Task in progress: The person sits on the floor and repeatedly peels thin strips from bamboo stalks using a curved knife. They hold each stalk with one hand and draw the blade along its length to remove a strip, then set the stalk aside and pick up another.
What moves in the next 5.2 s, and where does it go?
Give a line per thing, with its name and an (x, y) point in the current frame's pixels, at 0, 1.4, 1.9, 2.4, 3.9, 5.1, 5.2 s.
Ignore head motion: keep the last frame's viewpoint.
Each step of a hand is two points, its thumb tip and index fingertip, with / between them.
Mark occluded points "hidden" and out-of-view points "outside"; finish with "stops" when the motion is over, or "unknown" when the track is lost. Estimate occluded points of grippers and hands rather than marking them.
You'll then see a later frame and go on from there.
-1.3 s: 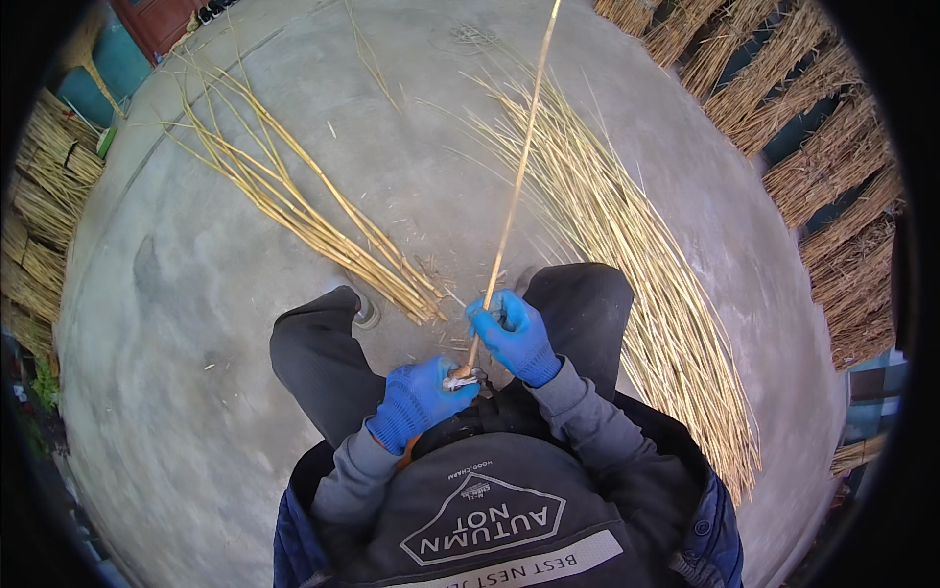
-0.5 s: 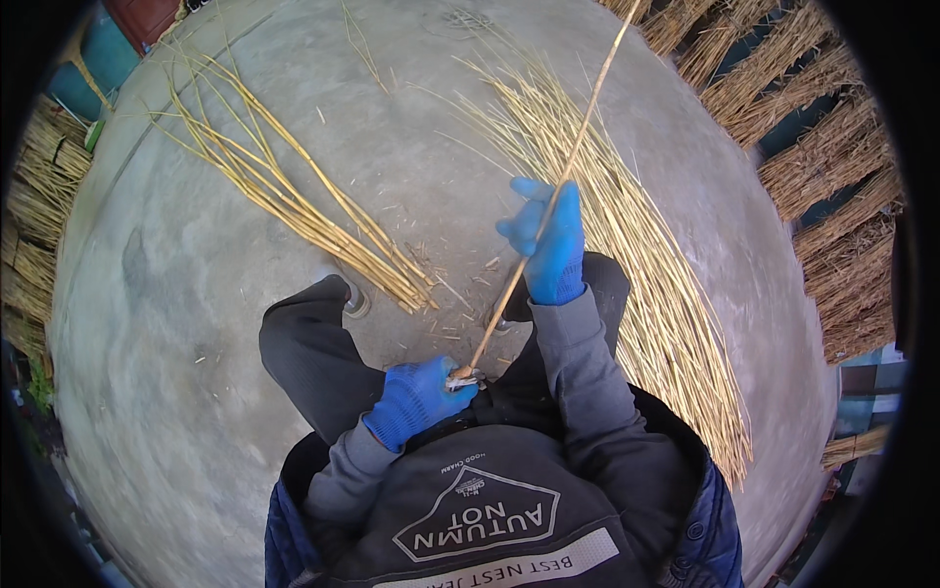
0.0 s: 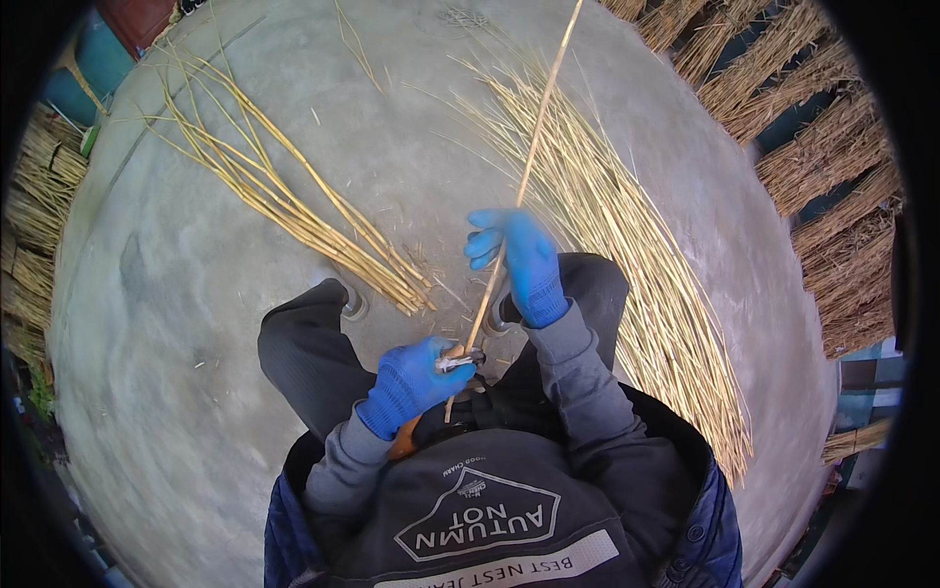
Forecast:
curved wooden-handled knife: (452, 362) (260, 267) (308, 265) (330, 274) (334, 274) (520, 342) (519, 350)
long thin bamboo stalk: (524, 184) (371, 252) (441, 273) (465, 258) (632, 334) hidden hidden
left hand: (470, 374)/(451, 352) (216, 203)/(227, 195) (260, 203)/(275, 206) (282, 202)/(296, 198) (333, 209)/(342, 202) (528, 348)/(526, 305) (522, 354)/(522, 311)
right hand: (516, 211)/(479, 226) (572, 329)/(570, 311) (518, 312)/(514, 300) (496, 281)/(484, 249) (660, 368)/(656, 365) (542, 351)/(552, 300) (538, 360)/(545, 312)

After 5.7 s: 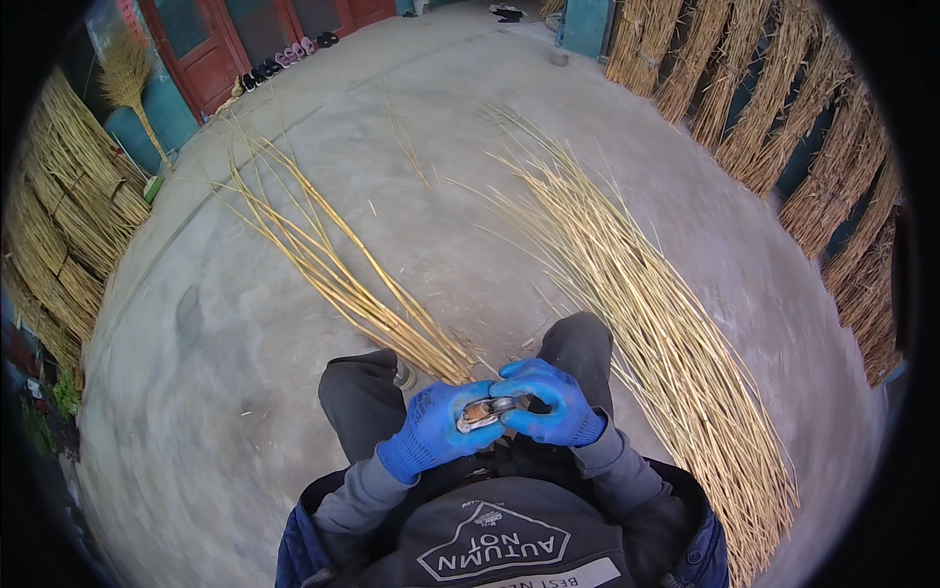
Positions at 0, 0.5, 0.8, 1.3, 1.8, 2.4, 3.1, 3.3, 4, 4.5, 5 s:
curved wooden-handled knife: (485, 413) (461, 417) (438, 417) (372, 384) (378, 408) (360, 347) (327, 354) (334, 352) (338, 358) (344, 362) (345, 349)
thin kinked bamboo stalk: (394, 147) (394, 147) (394, 147) (394, 147) (394, 147) (394, 147) (394, 147) (394, 147) (403, 181) (410, 187) (410, 187)
left hand: (503, 429)/(506, 393) (484, 425)/(479, 394) (450, 417)/(438, 386) (387, 380)/(373, 364) (378, 384)/(371, 375) (373, 345)/(370, 341) (335, 350)/(327, 354) (356, 344)/(333, 357) (371, 362)/(344, 350) (373, 361)/(349, 357) (349, 346)/(339, 349)
right hand: (504, 421)/(498, 392) (480, 423)/(469, 395) (459, 422)/(440, 386) outside (729, 523)/(707, 561) (439, 217)/(438, 209) (446, 219)/(444, 202) (434, 202)/(431, 185) (449, 233)/(445, 226) (431, 194)/(429, 185) (449, 240)/(456, 235)

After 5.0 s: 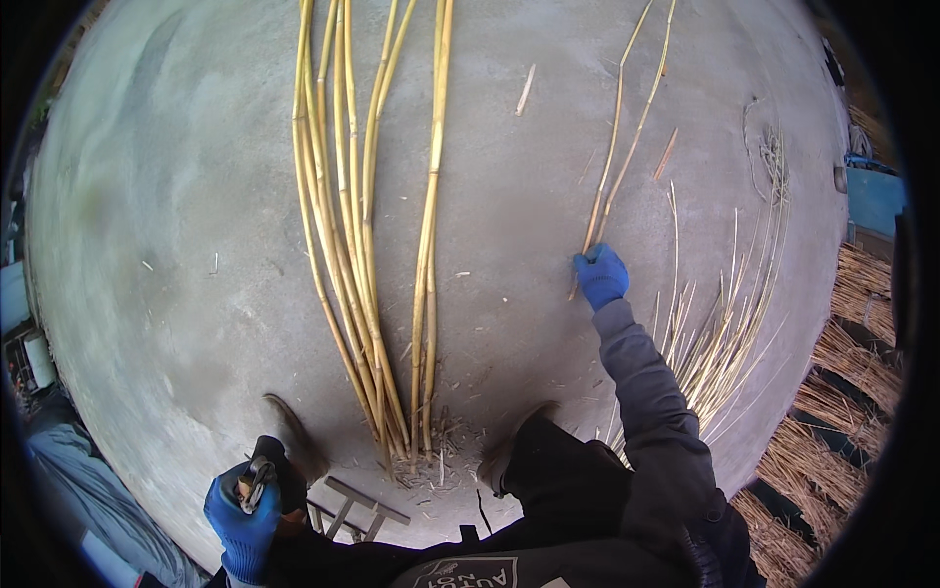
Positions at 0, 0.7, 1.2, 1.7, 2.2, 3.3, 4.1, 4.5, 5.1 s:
curved wooden-handled knife: (257, 487) (239, 492) (234, 491) (241, 546) (230, 539) outside outside outside outside
thin bent bamboo stalk: (648, 110) (526, 308) (543, 352) (520, 536) hidden hidden hidden hidden hidden
thin kinked bamboo stalk: (615, 125) (521, 266) (523, 308) (488, 375) stops
left hand: (265, 485)/(249, 470) (253, 497)/(238, 470) (249, 495)/(238, 471) (253, 550)/(240, 537) (246, 551)/(227, 531) outside outside outside outside
right hand: (575, 256)/(589, 259) (483, 358)/(492, 361) (483, 383)/(494, 386) (482, 431)/(489, 431) (433, 567)/(434, 558) outside outside outside outside

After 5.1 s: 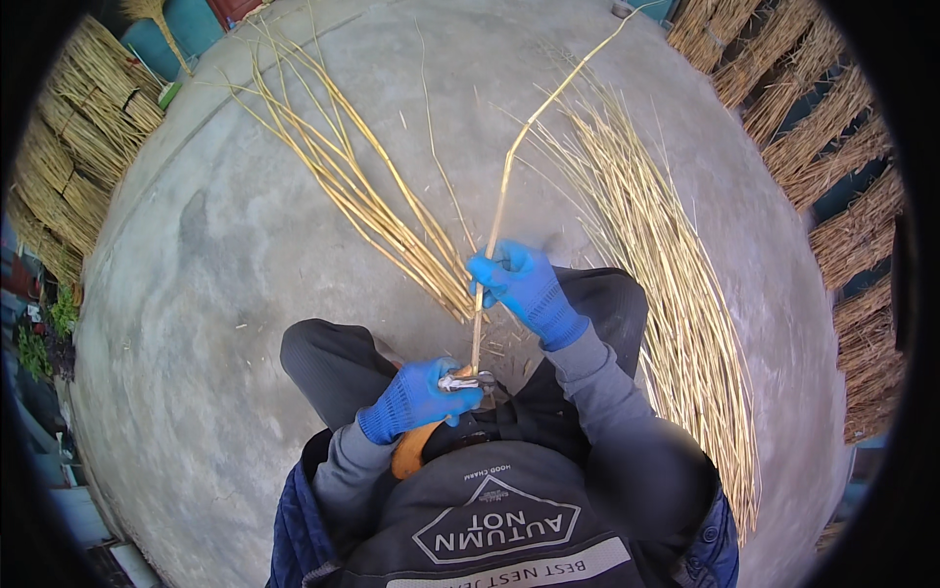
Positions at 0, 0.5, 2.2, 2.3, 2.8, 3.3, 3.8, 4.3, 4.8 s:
curved wooden-handled knife: (438, 412) (428, 397) (349, 228) (393, 240) (464, 283) (239, 236) (401, 264) (423, 260) (437, 290)
thin bent bamboo stalk: (510, 162) (470, 219) (516, 294) (537, 273) (515, 263) (655, 259) (693, 338) (705, 395) hidden
left hand: (475, 396)/(469, 390) (464, 372)/(450, 377) (329, 162)/(338, 157) (372, 165)/(383, 161) (448, 204)/(456, 199) (210, 195)/(216, 188) (405, 195)/(411, 183) (442, 201)/(447, 193) (462, 228)/(464, 226)
right hand: (475, 263)/(473, 263) (456, 292)/(460, 303) (699, 421)/(707, 411) (693, 391)/(708, 358) (532, 286)/(536, 280) (740, 401)/(743, 400) (700, 405)/(699, 407) (714, 467)/(719, 465) (666, 296)/(668, 294)

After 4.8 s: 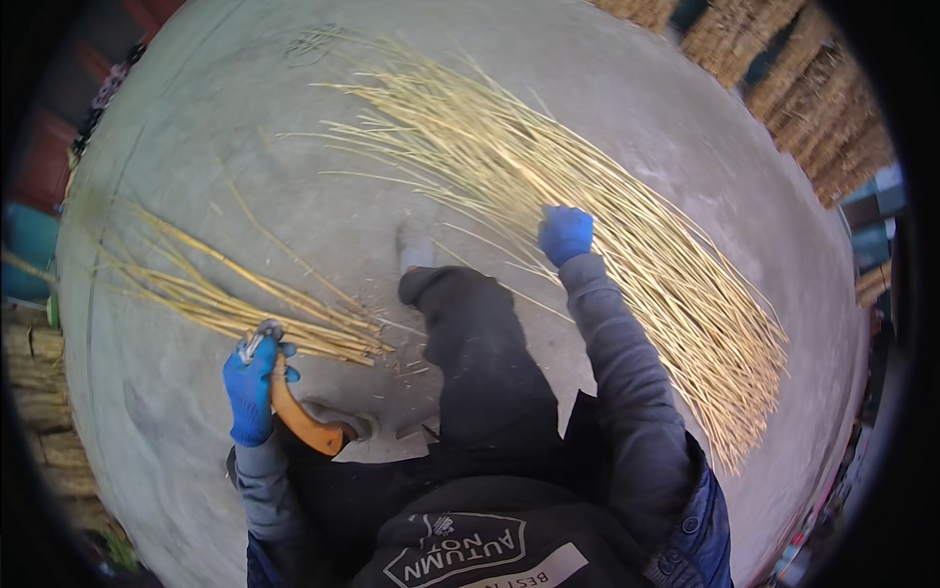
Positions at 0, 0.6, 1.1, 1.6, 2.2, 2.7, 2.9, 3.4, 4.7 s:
curved wooden-handled knife: (288, 407) (248, 413) (255, 411) (282, 441) (345, 481) (342, 493) (344, 495) (317, 462) (253, 429)
thin kinked bamboo stalk: (272, 238) (281, 238) (286, 235) (242, 240) (217, 235) (246, 253) (253, 262) (176, 293) (280, 372)
left hand: (267, 340)/(273, 328) (258, 419)/(247, 396) (265, 410)/(259, 399) (277, 400)/(287, 391) (348, 443)/(347, 431) (355, 457)/(352, 456) (350, 457)/(346, 453) (285, 410)/(292, 404) (189, 387)/(196, 368)
right hand: (543, 222)/(546, 217) (355, 296)/(364, 290) (368, 301)/(372, 296) (291, 313)/(298, 315) (279, 381)/(282, 377) (304, 405)/(309, 402) (295, 404)/(297, 401) (325, 447)/(333, 434) (343, 397)/(354, 393)

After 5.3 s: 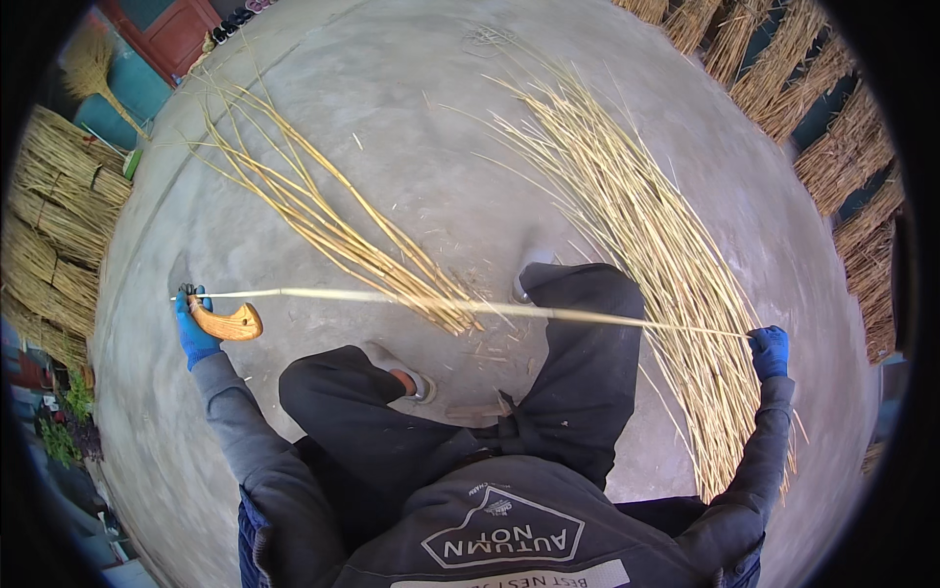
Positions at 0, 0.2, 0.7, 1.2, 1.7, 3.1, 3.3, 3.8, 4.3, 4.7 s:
curved wooden-handled knife: (214, 322) (206, 326) (319, 293) (375, 275) (433, 319) (536, 397) (494, 377) (428, 373) (431, 380) (435, 382)
thin kinked bamboo stalk: (492, 307) (566, 271) (695, 305) (719, 361) hidden hidden hidden hidden hidden hidden
left hand: (178, 294)/(185, 285) (173, 300)/(181, 295) (303, 239)/(310, 224) (380, 216)/(388, 207) (458, 240)/(463, 243) (550, 416)/(542, 381) (509, 374)/(507, 353) (418, 323)/(419, 318) (430, 333)/(432, 325) (434, 335)/(439, 334)
right hand: (752, 342)/(752, 339) (765, 374)/(766, 369) (725, 375)/(721, 379) (743, 432)/(740, 435) (688, 367)/(697, 361) (561, 403)/(563, 368) (640, 369)/(665, 286) unknown

